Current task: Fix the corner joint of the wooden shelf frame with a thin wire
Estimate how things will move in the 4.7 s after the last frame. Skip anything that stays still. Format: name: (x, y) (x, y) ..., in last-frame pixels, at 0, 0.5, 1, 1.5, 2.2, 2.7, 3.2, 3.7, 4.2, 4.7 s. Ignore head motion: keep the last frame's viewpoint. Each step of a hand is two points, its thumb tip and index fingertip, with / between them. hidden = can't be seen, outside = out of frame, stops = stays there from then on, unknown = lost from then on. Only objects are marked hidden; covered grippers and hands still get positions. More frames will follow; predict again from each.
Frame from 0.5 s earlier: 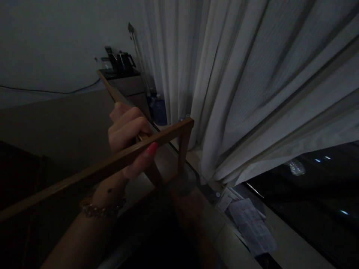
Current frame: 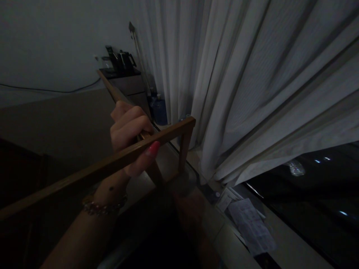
wooden shelf frame: (131, 152) (131, 152) (127, 156) (127, 156) (125, 157) (119, 160) (118, 161) stops
right hand: (178, 202)/(171, 193) (170, 204)/(165, 199) (179, 200)/(173, 194) (179, 199)/(172, 192) (179, 197)/(174, 190) (178, 200)/(172, 191) (178, 201)/(170, 192) (172, 197)/(174, 193) (170, 201)/(168, 194) (174, 205)/(166, 198)

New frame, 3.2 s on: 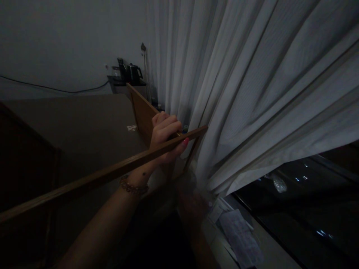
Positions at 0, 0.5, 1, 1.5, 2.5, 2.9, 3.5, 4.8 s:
right hand: (182, 197)/(176, 189) (176, 194)/(177, 191) (174, 197)/(172, 192) (179, 200)/(172, 193) (175, 196)/(170, 196) (176, 192)/(177, 185) (177, 194)/(177, 188) (182, 202)/(173, 191)

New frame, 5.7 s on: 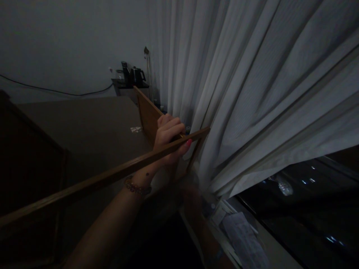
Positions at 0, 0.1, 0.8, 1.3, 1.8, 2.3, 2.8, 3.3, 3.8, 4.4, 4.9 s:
right hand: (184, 193)/(179, 189) (186, 190)/(181, 186) (180, 192)/(181, 196) (179, 195)/(180, 190) (181, 202)/(176, 192) (184, 199)/(176, 193) (180, 196)/(176, 193) (186, 192)/(185, 186) (178, 199)/(179, 192) (181, 195)/(178, 192) (182, 196)/(180, 199)

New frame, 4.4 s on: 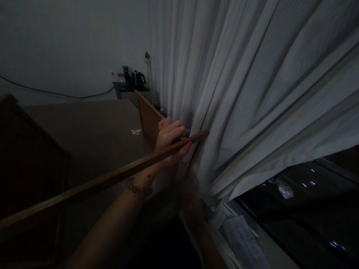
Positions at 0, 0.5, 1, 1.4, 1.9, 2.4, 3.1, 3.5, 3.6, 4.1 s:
right hand: (181, 197)/(178, 194) (182, 198)/(180, 201) (182, 202)/(176, 192) (181, 203)/(175, 191) (178, 202)/(177, 202) (182, 192)/(177, 187) (183, 200)/(176, 198) (187, 198)/(182, 194) stops

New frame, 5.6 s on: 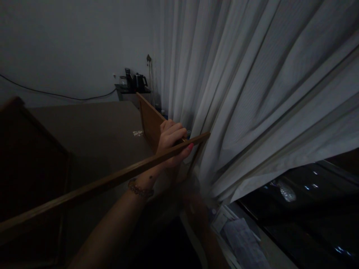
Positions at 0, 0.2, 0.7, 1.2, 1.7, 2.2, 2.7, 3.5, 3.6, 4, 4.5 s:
right hand: (187, 200)/(180, 197) (189, 200)/(183, 196) (186, 199)/(180, 196) (183, 201)/(179, 202) (182, 198)/(179, 201) (180, 205)/(178, 199) (180, 202)/(177, 199) (186, 198)/(183, 199) stops

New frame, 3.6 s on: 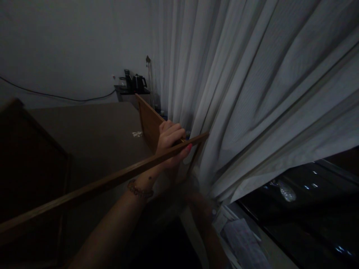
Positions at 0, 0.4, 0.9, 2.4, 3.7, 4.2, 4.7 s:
right hand: (185, 199)/(182, 199) (186, 202)/(182, 196) (187, 200)/(183, 199) (187, 194)/(183, 188) (182, 199)/(180, 202) stops

